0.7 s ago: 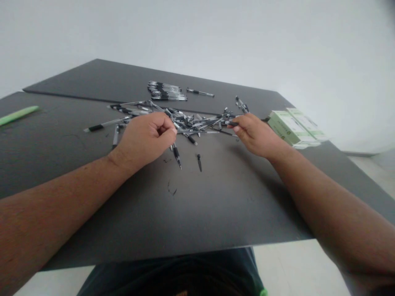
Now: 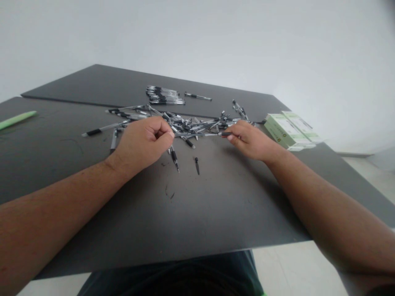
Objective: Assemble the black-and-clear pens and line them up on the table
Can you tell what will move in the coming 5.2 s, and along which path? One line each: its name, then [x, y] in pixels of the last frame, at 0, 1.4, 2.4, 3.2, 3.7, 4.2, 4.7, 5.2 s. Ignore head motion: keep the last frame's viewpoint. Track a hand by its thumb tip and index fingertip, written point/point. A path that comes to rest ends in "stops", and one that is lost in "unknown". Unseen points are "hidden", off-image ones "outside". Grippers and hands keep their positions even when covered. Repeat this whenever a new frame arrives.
black-and-clear pen: [225, 134] [221, 137] [207, 152] [221, 135] [218, 137] [217, 138] stops
small silver pen tip: hidden hidden hidden hidden hidden hidden [168, 154] [175, 144]
left hand: [168, 136]/[167, 141] [175, 140]/[172, 144] [187, 154]/[187, 157] [156, 135]/[159, 136] [164, 153]/[171, 156] [166, 153]/[168, 155] [164, 152]/[165, 155] [170, 144]/[174, 144]
right hand: [226, 137]/[222, 138] [224, 141]/[218, 139] [213, 154]/[207, 155] [222, 141]/[219, 138] [220, 143]/[218, 139] stops

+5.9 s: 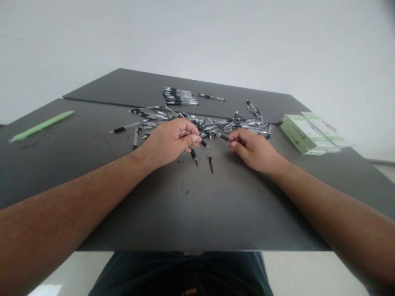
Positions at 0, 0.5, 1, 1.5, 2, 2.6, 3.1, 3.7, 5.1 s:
black-and-clear pen: [228, 139] [226, 142] [223, 145] [221, 148] [221, 148] [221, 150] [221, 150] [220, 151] [217, 141]
small silver pen tip: [200, 138] [202, 135] [205, 141] [207, 146] [207, 146] [208, 147] [208, 147] hidden hidden
left hand: [198, 138]/[197, 138] [199, 137]/[197, 136] [203, 143]/[202, 142] [204, 146]/[204, 146] [203, 147]/[204, 146] [203, 148]/[204, 148] [204, 148]/[205, 148] [204, 149]/[206, 148] [196, 140]/[193, 142]
right hand: [232, 145]/[228, 144] [231, 147]/[225, 146] [229, 149]/[222, 148] [227, 150]/[218, 149] [226, 153]/[223, 152] [224, 154]/[223, 152] [224, 154]/[223, 155] [224, 153]/[223, 156] [232, 144]/[227, 143]

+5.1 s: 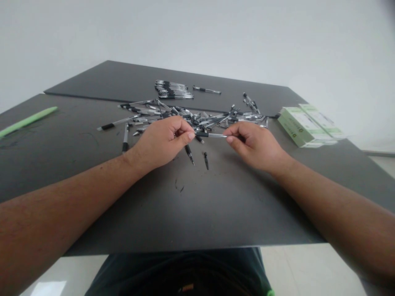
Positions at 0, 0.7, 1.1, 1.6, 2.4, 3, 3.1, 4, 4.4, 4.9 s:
black-and-clear pen: [213, 136] [213, 129] [213, 129] [218, 146] [225, 137] [223, 139] stops
clear pen cap with black clip: hidden hidden hidden hidden hidden hidden [179, 130] [181, 129] [190, 126] [194, 132]
left hand: [191, 135]/[187, 138] [186, 126]/[182, 135] [187, 128]/[183, 134] [199, 144]/[197, 146] [175, 130]/[182, 129] [185, 133]/[185, 129] [184, 132]/[184, 131] [181, 132]/[182, 130] [190, 132]/[195, 124] [195, 131]/[189, 128]
right hand: [228, 139]/[223, 138] [231, 134]/[227, 129] [232, 135]/[229, 132] [220, 150]/[211, 147] [229, 142]/[223, 142] [227, 144]/[220, 143] stops

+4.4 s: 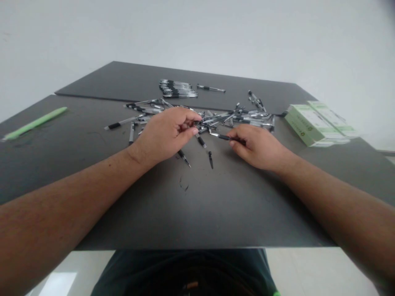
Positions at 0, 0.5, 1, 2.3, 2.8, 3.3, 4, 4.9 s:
black-and-clear pen: [227, 138] [226, 139] [226, 139] [223, 141] [223, 142] [223, 142] [236, 126] [209, 90]
clear pen cap with black clip: [194, 124] [199, 130] [204, 136] [210, 141] [210, 142] [210, 142] hidden hidden
left hand: [194, 130]/[199, 123] [200, 130]/[193, 126] [200, 139]/[197, 133] [204, 142]/[202, 142] [204, 143]/[202, 144] [203, 142]/[201, 144] [197, 139]/[199, 143] [204, 144]/[204, 150]
right hand: [232, 143]/[225, 143] [230, 143]/[224, 143] [230, 143]/[224, 143] [232, 143]/[226, 145] [232, 143]/[226, 146] [231, 144]/[225, 146] [240, 130]/[237, 126] [216, 93]/[216, 93]

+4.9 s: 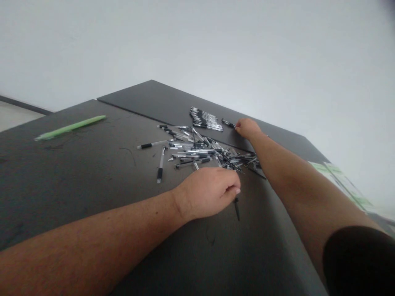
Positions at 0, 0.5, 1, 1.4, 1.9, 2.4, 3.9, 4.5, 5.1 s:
clear pen barrel with black grip: hidden hidden hidden [278, 164] [272, 164] [276, 163] [259, 186] [267, 175] [264, 173]
thin ink refill: hidden hidden hidden hidden hidden hidden [247, 188] [245, 179] [237, 166]
left hand: [236, 189]/[235, 194] [236, 189]/[234, 192] [233, 185]/[234, 190] [234, 186]/[232, 187] [233, 188]/[231, 188] [232, 187]/[229, 186] [232, 184]/[230, 182] [227, 170]/[223, 170] [221, 159]/[217, 162]
right hand: [237, 129]/[236, 128] [244, 128]/[244, 128] [276, 166]/[273, 165] [281, 168]/[275, 163] [271, 168]/[266, 161] [279, 168]/[270, 162] [257, 191]/[253, 190] [268, 177]/[264, 175] [267, 176]/[265, 174]

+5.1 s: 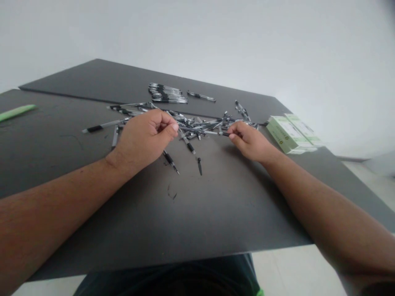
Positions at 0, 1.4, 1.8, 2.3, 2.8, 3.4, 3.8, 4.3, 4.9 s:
clear pen barrel with black grip: [226, 134] [223, 136] [223, 136] [223, 136] [223, 137] [223, 137] [223, 137] [223, 138] [209, 151]
left hand: [174, 126]/[173, 130] [176, 128]/[175, 131] [175, 129]/[174, 131] [177, 129]/[174, 131] [176, 129]/[175, 132] [176, 129]/[175, 132] [177, 129]/[174, 133] [178, 129]/[176, 133] [191, 152]/[197, 150]
right hand: [229, 136]/[228, 136] [228, 139]/[227, 139] [228, 139]/[227, 139] [228, 140]/[227, 139] [227, 140]/[227, 140] [227, 141]/[227, 140] [228, 140]/[227, 140] [227, 140]/[226, 140] [215, 154]/[212, 153]

